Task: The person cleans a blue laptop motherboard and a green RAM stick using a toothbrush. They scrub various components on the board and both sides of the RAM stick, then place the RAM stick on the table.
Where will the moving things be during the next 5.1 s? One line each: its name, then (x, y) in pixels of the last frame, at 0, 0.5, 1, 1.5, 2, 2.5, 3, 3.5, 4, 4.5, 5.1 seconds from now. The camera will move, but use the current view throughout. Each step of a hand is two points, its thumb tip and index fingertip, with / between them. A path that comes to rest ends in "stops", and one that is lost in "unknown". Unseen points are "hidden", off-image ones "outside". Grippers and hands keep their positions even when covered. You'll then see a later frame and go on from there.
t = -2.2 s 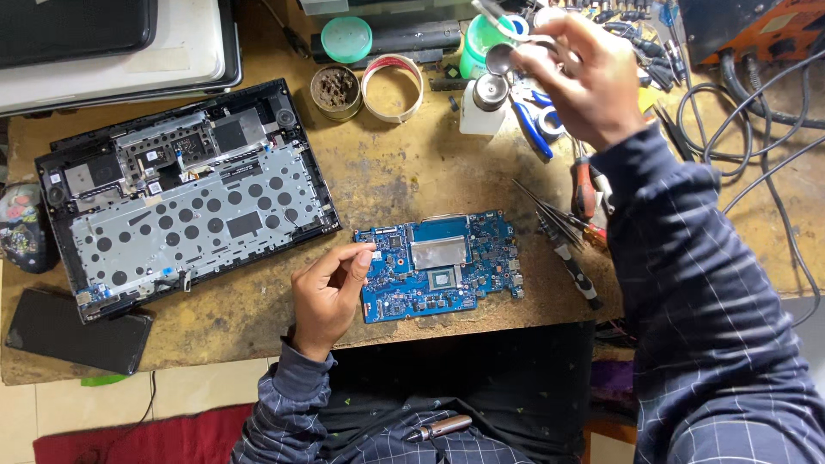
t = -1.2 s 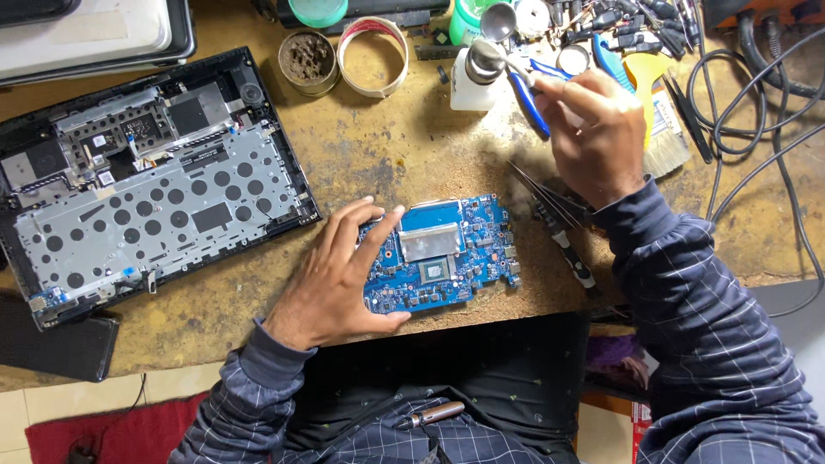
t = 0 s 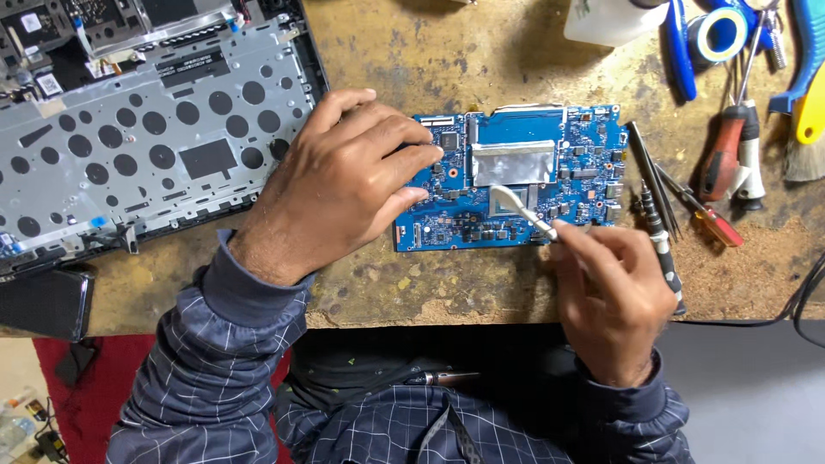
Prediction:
white toothbrush: (548, 231) (521, 249) (470, 251) (470, 244) (501, 257) (566, 202) (737, 35) (495, 209) (475, 219) (473, 215) (514, 188)
left hand: (420, 193)/(435, 153) (421, 203)/(426, 158) (426, 194)/(430, 156) (427, 197)/(431, 155) (427, 196)/(435, 152) (416, 164)/(437, 140) (403, 153)/(407, 122) (408, 163)/(405, 125) (413, 162)/(407, 125) (411, 163)/(406, 128) (413, 176)/(406, 133)
right hand: (557, 242)/(566, 224) (523, 255)/(529, 251) (486, 250)/(499, 244) (484, 250)/(483, 240) (512, 262)/(524, 256) (567, 215)/(571, 213) (729, 57)/(743, 52) (503, 214)/(492, 209) (498, 202)/(506, 209) (476, 229)/(488, 227) (525, 186)/(525, 183)

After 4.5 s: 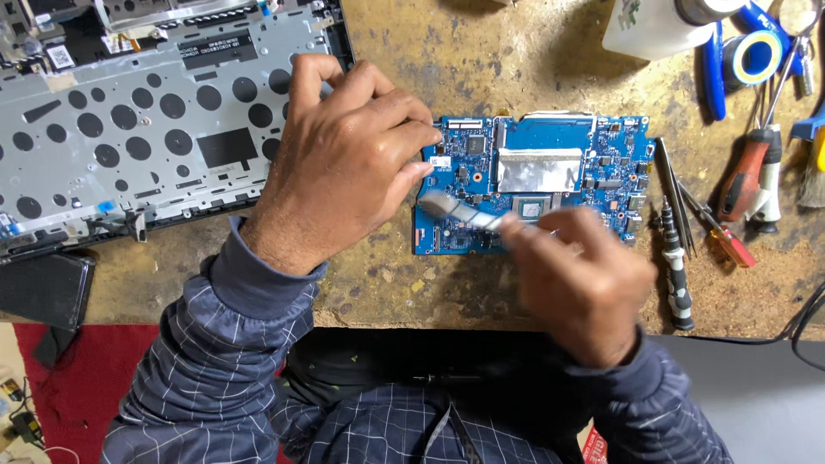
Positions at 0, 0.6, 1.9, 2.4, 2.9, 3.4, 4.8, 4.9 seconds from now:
white toothbrush: (491, 223) (535, 197) (487, 198) (481, 177) (513, 174) (527, 190) (507, 218) (509, 238)
blue laptop motherboard: (532, 184) (532, 184) (532, 184) (532, 184) (532, 184) (543, 192) (544, 204) (546, 203)
left hand: (432, 165)/(432, 130) (433, 179)/(432, 136) (430, 182)/(420, 121) (439, 184)/(421, 113) (446, 190)/(420, 116) (447, 198)/(423, 129) (451, 222)/(435, 157) (452, 219)/(432, 157)
right hand: (494, 236)/(505, 236) (545, 196)/(547, 195) (509, 187)/(526, 201) (498, 173)/(496, 180) (533, 177)/(534, 189) (532, 196)/(544, 202) (518, 254)/(513, 261) (511, 265)/(510, 265)

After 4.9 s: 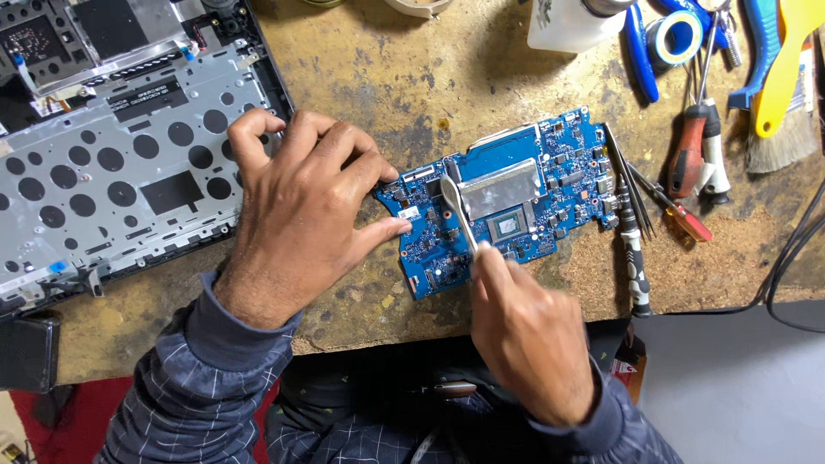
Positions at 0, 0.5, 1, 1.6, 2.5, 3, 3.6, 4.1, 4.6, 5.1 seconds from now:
white toothbrush: (472, 244) (478, 254) (454, 252) (446, 251) (670, 275) (648, 263) (642, 241) (672, 254) (789, 265) (716, 245)
blue laptop motherboard: (500, 205) (501, 208) (501, 208) (501, 208) (504, 214) (498, 213) (489, 210) (494, 221) (481, 205) (473, 202)
black and white precision screwdriver: (633, 246) (633, 246) (633, 246) (633, 246) (633, 246) (633, 246) (618, 310) (656, 296) (666, 304) (586, 268)
left hand: (412, 233)/(381, 176) (412, 238)/(385, 180) (411, 240)/(386, 184) (411, 239)/(384, 181) (455, 295)/(477, 170) (452, 297)/(491, 177) (438, 271)/(490, 195) (443, 287)/(491, 186) (474, 282)/(502, 178) (552, 310)/(550, 272)
right hand: (476, 270)/(477, 269) (483, 284)/(482, 284) (472, 278)/(464, 264) (472, 277)/(461, 244) (629, 256)/(643, 242) (625, 255)/(631, 231) (609, 230)/(601, 198) (649, 247)/(634, 251) (721, 254)/(683, 234) (621, 225)/(582, 210)

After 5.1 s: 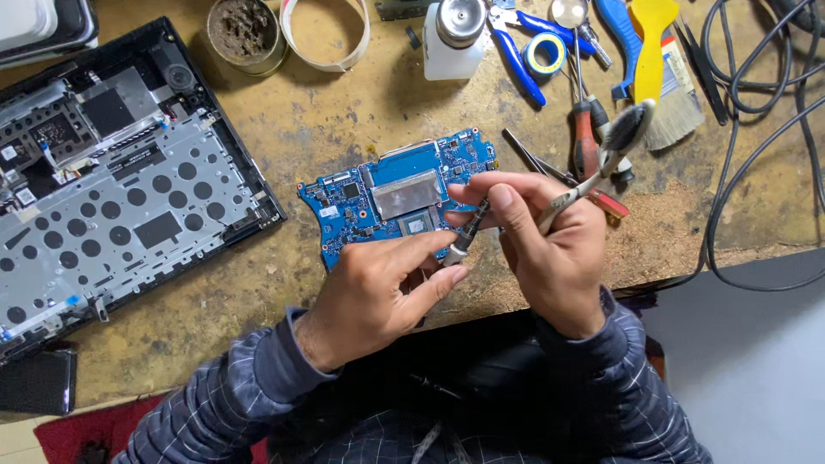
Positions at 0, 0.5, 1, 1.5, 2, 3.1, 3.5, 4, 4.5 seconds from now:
white toothbrush: (567, 198) (533, 233) (516, 125) (516, 61) (519, 198) (505, 253) (531, 248) (437, 285) (412, 275)
black and white precision screwdriver: (468, 232) (446, 237) (319, 252) (229, 288) (209, 292) stops
left hand: (464, 278)/(459, 246) (449, 278)/(440, 249) (324, 277)/(320, 246) (239, 289)/(229, 287) (359, 281)/(352, 258) (375, 272)/(352, 223) (376, 273)/(353, 223) (371, 271)/(352, 221) (326, 285)/(341, 217)
right hand: (491, 194)/(467, 190) (476, 219)/(447, 197) (478, 156)/(499, 125) (538, 66)/(537, 76) (529, 198)/(529, 204) (502, 261)/(509, 265) (539, 251)/(547, 251) (450, 284)/(456, 291) (421, 274)/(437, 271)

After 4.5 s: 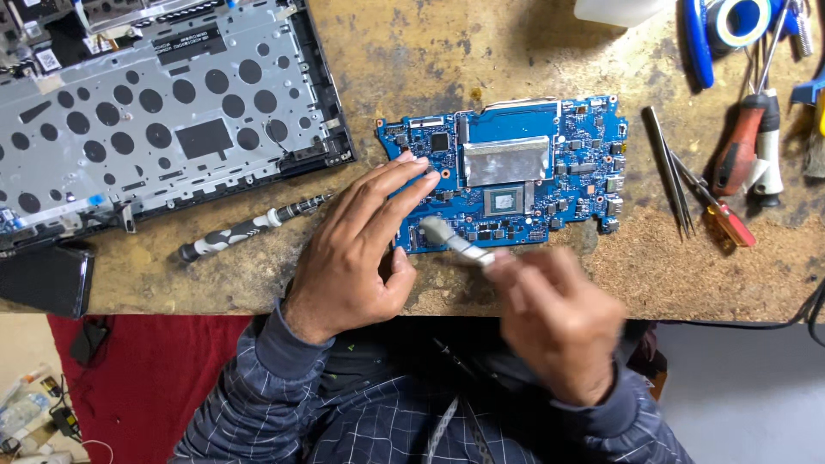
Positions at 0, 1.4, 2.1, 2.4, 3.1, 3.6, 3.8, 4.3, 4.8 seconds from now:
white toothbrush: (483, 258) (459, 258) (475, 265) (474, 253) (472, 243) (503, 226) (501, 233) (487, 234) (775, 68)
left hand: (392, 250)/(434, 178) (389, 247)/(431, 175) (388, 249)/(432, 177) (388, 250)/(431, 175) (388, 258)/(428, 173) (387, 253)/(428, 170) (389, 253)/(430, 171) (391, 254)/(434, 173) (462, 249)/(469, 150)
right hand: (495, 258)/(513, 260) (466, 263)/(472, 260) (479, 269)/(499, 287) (476, 266)/(498, 273) (472, 257)/(479, 267) (500, 236)/(520, 248) (503, 242)/(523, 251) (502, 237)/(511, 252) (778, 76)/(802, 86)

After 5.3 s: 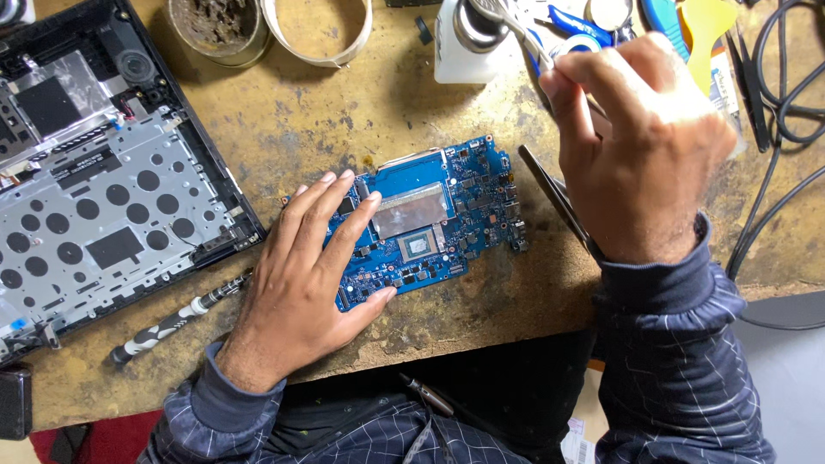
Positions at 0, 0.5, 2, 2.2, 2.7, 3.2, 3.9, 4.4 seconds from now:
white toothbrush: (545, 61) (554, 252) (532, 273) (516, 293) (527, 291) (544, 282) (499, 292) (502, 294)
left hand: (395, 291)/(373, 197) (387, 312)/(382, 239) (386, 302)/(371, 245) stops
right hand: (549, 61)/(560, 87) (557, 264)/(564, 244) (533, 285)/(542, 285) (520, 296)/(530, 295) (531, 301)/(534, 302) (539, 298)/(546, 293) (507, 300)/(513, 306) (510, 302)/(509, 304)

